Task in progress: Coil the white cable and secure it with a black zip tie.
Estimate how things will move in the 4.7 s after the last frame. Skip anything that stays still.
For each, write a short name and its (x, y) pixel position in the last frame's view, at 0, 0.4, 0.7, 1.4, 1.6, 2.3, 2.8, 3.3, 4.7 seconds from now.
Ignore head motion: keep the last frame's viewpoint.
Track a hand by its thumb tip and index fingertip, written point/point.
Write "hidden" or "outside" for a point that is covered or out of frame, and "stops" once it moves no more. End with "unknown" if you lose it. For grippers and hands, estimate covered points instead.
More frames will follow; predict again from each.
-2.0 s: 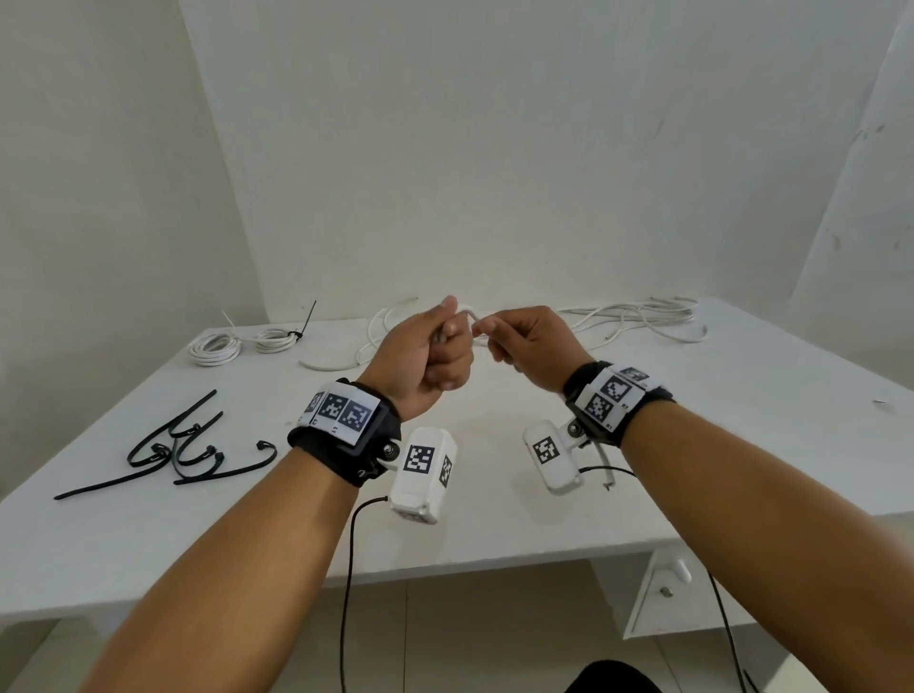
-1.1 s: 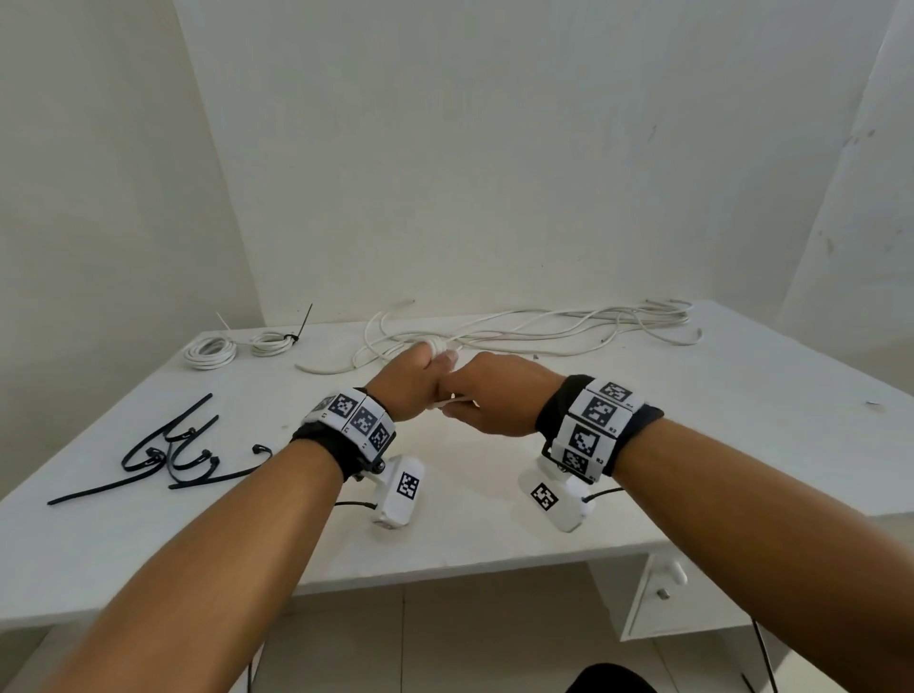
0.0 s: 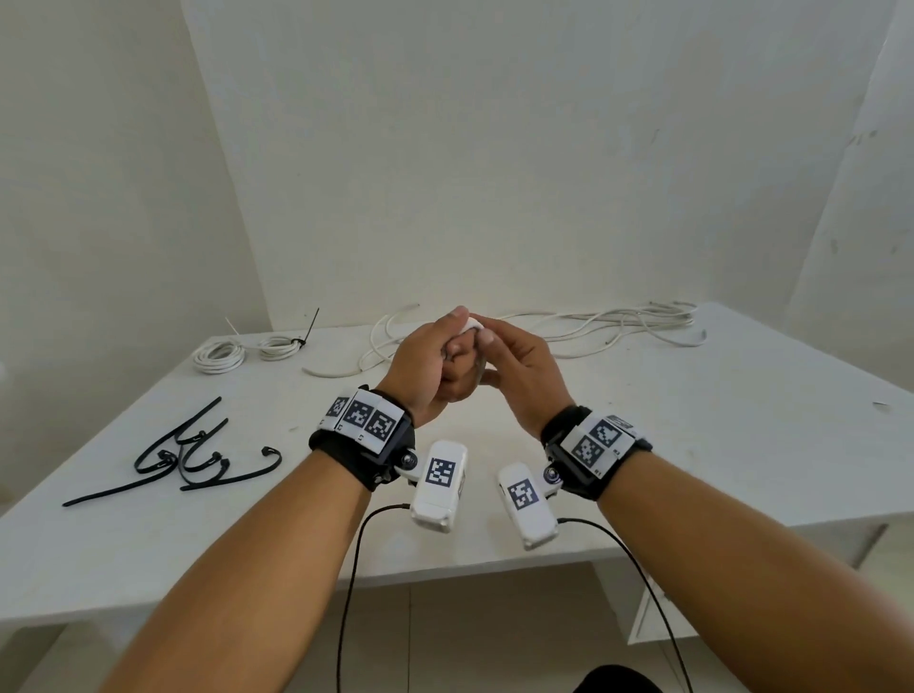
white cable: (473, 340) (457, 352) (468, 354) (406, 373) (356, 387) (181, 436) (260, 411) (420, 403) (425, 404)
black zip tie: (243, 477) (243, 477) (243, 477) (243, 477) (243, 477) (229, 480) (324, 431) (450, 355) (426, 358)
left hand: (461, 312)/(448, 353) (462, 288)/(453, 347) (452, 290)/(461, 339) (394, 323)/(394, 335) (350, 342)/(351, 347) (154, 396)/(151, 405) (239, 371)/(237, 380) (407, 362)/(413, 363) (407, 365)/(402, 373)
right hand: (481, 331)/(460, 322) (484, 328)/(468, 313) (481, 331)/(478, 312) (411, 343)/(399, 346) (359, 359)/(351, 373) (250, 467)/(259, 466) (326, 408)/(342, 420) (445, 365)/(456, 356) (418, 364)/(411, 360)

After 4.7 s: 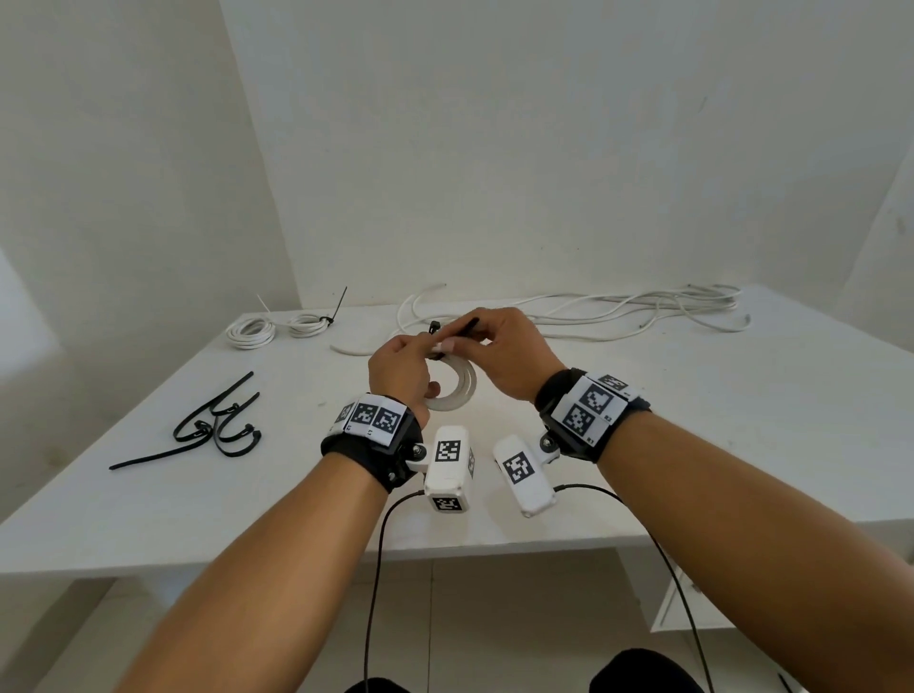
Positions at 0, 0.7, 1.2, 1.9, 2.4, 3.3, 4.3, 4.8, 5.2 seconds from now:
white cable: (451, 383) (478, 392) (483, 382) (476, 374) (480, 380) (484, 391) (482, 394) (481, 394) (462, 398)
black zip tie: (454, 336) (480, 345) (476, 330) (474, 322) (484, 339) (490, 355) (484, 349) (492, 336) (474, 339)
left hand: (434, 343)/(429, 351) (471, 349)/(476, 352) (463, 335)/(456, 351) (459, 327)/(457, 332) (464, 333)/(464, 338) (475, 346)/(477, 350) (475, 341)/(476, 354) (490, 365)/(492, 354) (471, 362)/(468, 366)
right hand: (445, 342)/(439, 338) (476, 333)/(474, 332) (471, 316)/(493, 299) (482, 324)/(481, 330) (485, 328)/(485, 342) (490, 331)/(490, 344) (485, 316)/(482, 335) (490, 314)/(485, 331) (470, 323)/(467, 341)

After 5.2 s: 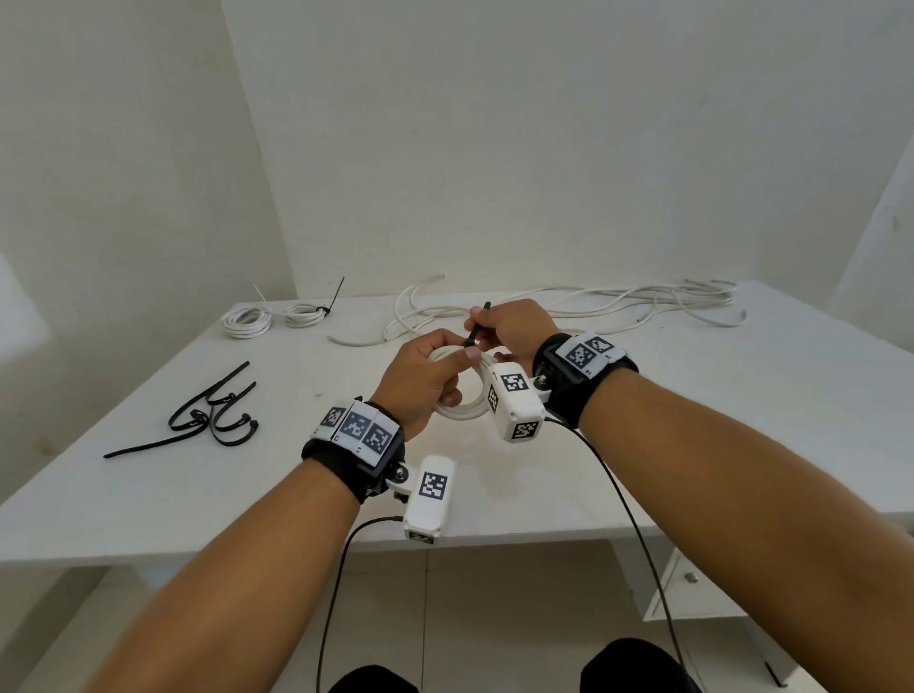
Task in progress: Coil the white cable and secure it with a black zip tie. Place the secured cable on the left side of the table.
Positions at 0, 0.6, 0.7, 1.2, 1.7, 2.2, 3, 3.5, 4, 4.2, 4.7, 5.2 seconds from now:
white cable: (463, 389) (296, 347) (278, 342) (257, 317) (256, 346) hidden hidden hidden (237, 337) stops
black zip tie: (476, 330) (293, 308) (277, 303) (261, 306) (267, 336) hidden hidden hidden (265, 329) stops
white cable: hidden (419, 322) (419, 322) (419, 322) (419, 322) (419, 322) (439, 343) (439, 300) (420, 254) (439, 281) (448, 333) (479, 329)
left hand: (472, 353)/(469, 357) (278, 316)/(302, 317) (259, 313)/(284, 313) (253, 334)/(244, 319) (249, 350)/(250, 343) (323, 328)/(323, 329) (394, 315)/(380, 326) (348, 244)/(365, 249) (389, 249)/(388, 266) (417, 254)/(424, 261) (426, 267)/(442, 268) (465, 302)/(460, 321)
right hand: (470, 314)/(467, 332) (383, 388)/(412, 381) (358, 395)/(400, 386) (352, 410)/(404, 375) (361, 402)/(405, 394) (360, 397)/(401, 387) (372, 399)/(405, 378) (389, 373)/(406, 365) (447, 264)/(433, 272) (445, 287)/(434, 303) (453, 338)/(466, 361) (479, 326)/(484, 336)

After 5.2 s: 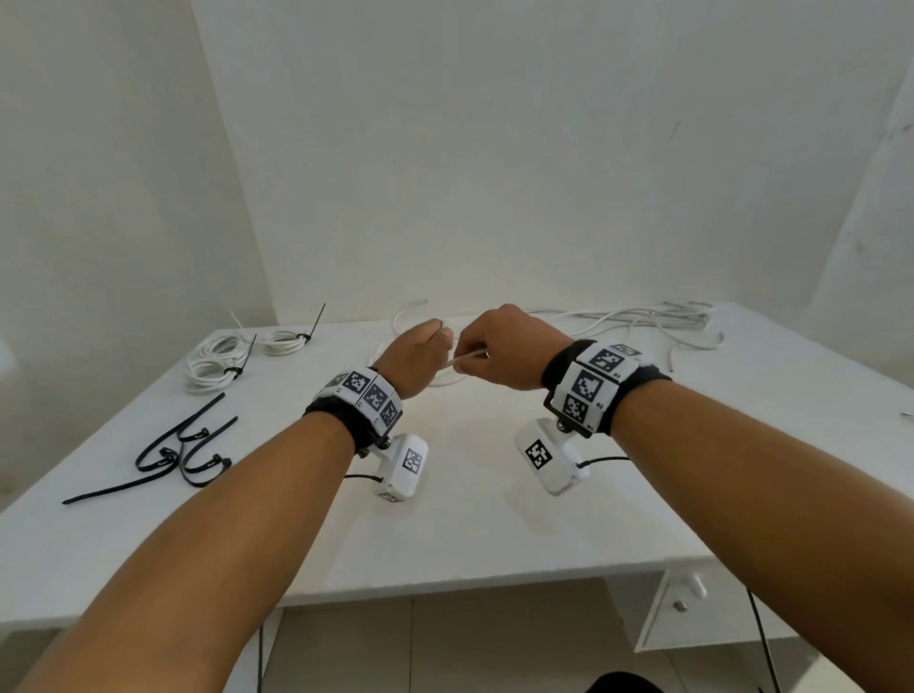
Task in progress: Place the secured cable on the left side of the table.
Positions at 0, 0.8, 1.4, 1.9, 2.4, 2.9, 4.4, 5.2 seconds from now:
white cable: (460, 359) (461, 326) (444, 345) (435, 380) (446, 361) (457, 319) (455, 358) (457, 358)
left hand: (444, 333)/(439, 353) (446, 326)/(451, 354) (422, 288)/(441, 293) (413, 309)/(427, 326) (432, 349)/(436, 380) (434, 310)/(438, 344) (445, 317)/(450, 342) (450, 341)/(454, 381)
right hand: (458, 358)/(464, 368) (471, 312)/(471, 314) (451, 347)/(461, 386) (445, 387)/(443, 395) (465, 350)/(468, 349) (476, 315)/(473, 324) (447, 381)/(453, 398) (473, 341)/(474, 339)

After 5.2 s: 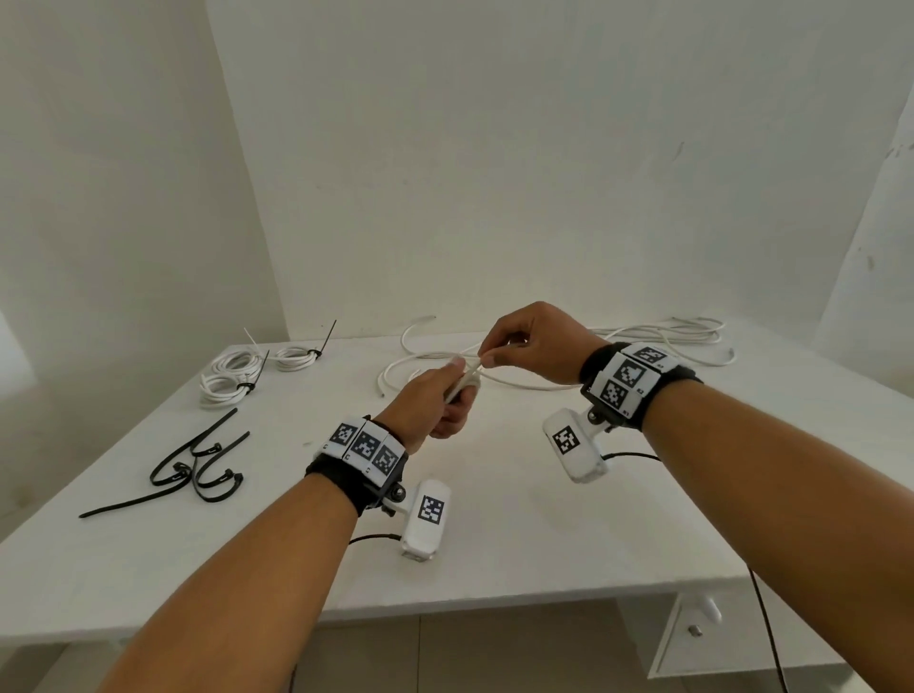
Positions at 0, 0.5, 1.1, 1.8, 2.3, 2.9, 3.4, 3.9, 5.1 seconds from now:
white cable: (466, 376) (465, 345) (448, 382) (471, 400) (474, 356) (462, 345) (449, 329) (427, 337) (476, 349)
left hand: (459, 359)/(463, 398) (443, 325)/(450, 363) (434, 312)/(441, 339) (468, 384)/(462, 416) (469, 338)/(459, 372) (442, 308)/(455, 335) (416, 286)/(432, 294) (439, 322)/(442, 341) (453, 309)/(466, 356)
right hand: (481, 359)/(482, 357) (485, 344)/(484, 362) (456, 400)/(461, 413) (472, 396)/(476, 394) (488, 333)/(489, 333) (485, 328)/(486, 353) (488, 354)/(472, 357) (467, 384)/(462, 398) (496, 327)/(484, 330)

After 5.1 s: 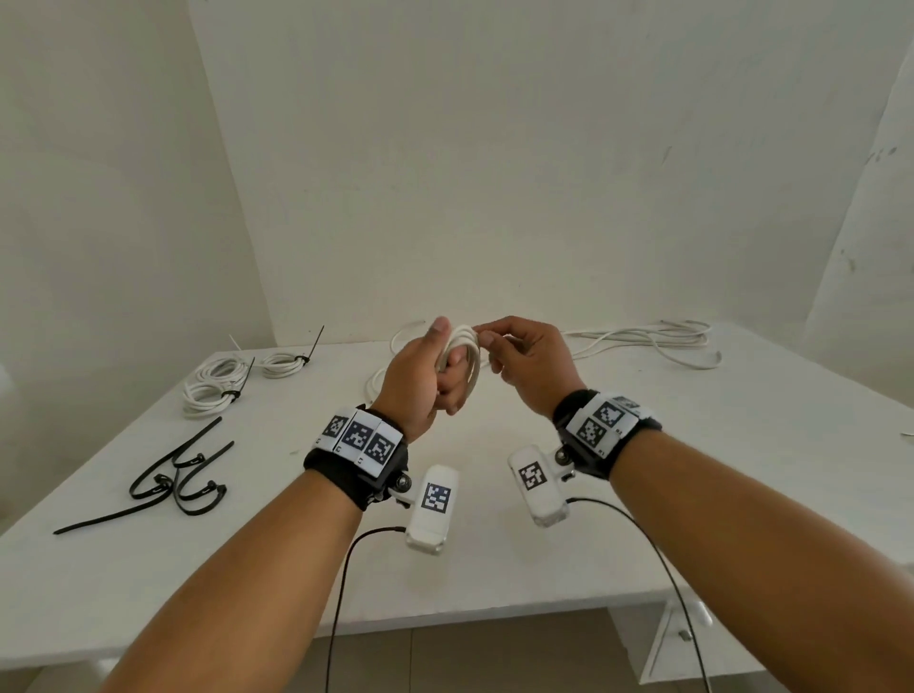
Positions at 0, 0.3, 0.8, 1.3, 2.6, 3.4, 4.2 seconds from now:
white cable: (463, 356) (458, 336) (449, 389) (397, 373) (74, 471) (154, 453) (417, 420)
black zip tie: (183, 480) (183, 480) (183, 480) (183, 480) (161, 480) (237, 424) (447, 372)
left hand: (439, 316)/(453, 363) (431, 309)/(447, 353) (430, 335)/(448, 361) (369, 340)/(370, 341) (43, 444)/(36, 464) (131, 401)/(122, 434) (416, 374)/(401, 394)
right hand: (483, 333)/(472, 336) (469, 342)/(457, 328) (457, 361)/(437, 356) (398, 354)/(404, 357) (174, 463)/(186, 469) (264, 416)/(283, 426) (442, 371)/(446, 365)

